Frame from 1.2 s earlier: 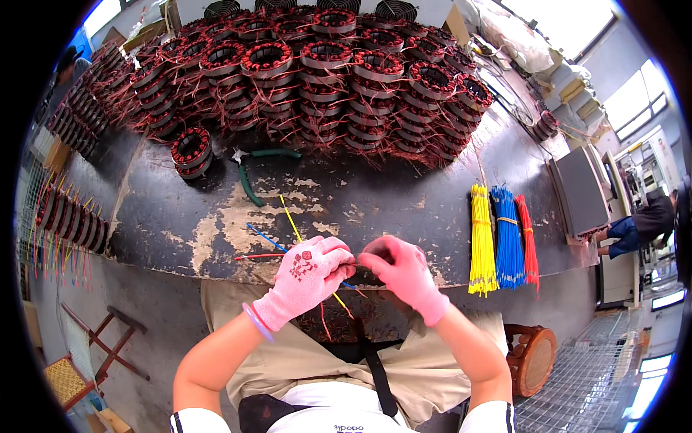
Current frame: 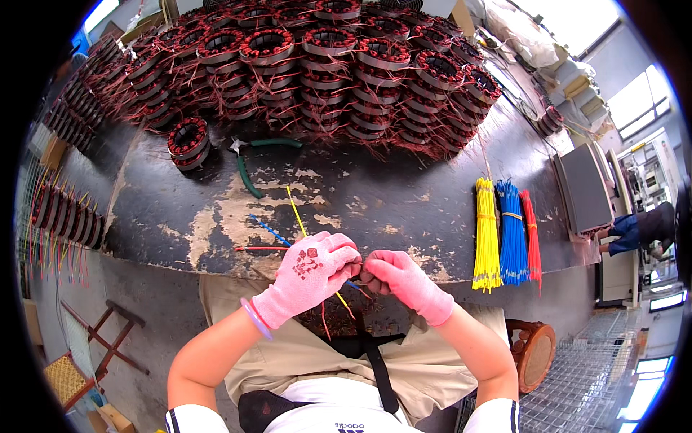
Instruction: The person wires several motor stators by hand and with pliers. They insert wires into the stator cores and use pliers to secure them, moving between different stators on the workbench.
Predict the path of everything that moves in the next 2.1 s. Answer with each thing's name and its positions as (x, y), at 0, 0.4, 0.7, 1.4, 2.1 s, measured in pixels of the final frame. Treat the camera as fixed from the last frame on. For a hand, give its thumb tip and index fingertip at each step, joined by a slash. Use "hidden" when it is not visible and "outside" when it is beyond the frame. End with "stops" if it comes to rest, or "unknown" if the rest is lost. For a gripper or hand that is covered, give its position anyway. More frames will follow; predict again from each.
right hand: (364, 271)/(361, 274) (364, 267)/(365, 266) (390, 269)/(393, 277) (358, 264)/(352, 275) (363, 267)/(365, 255)

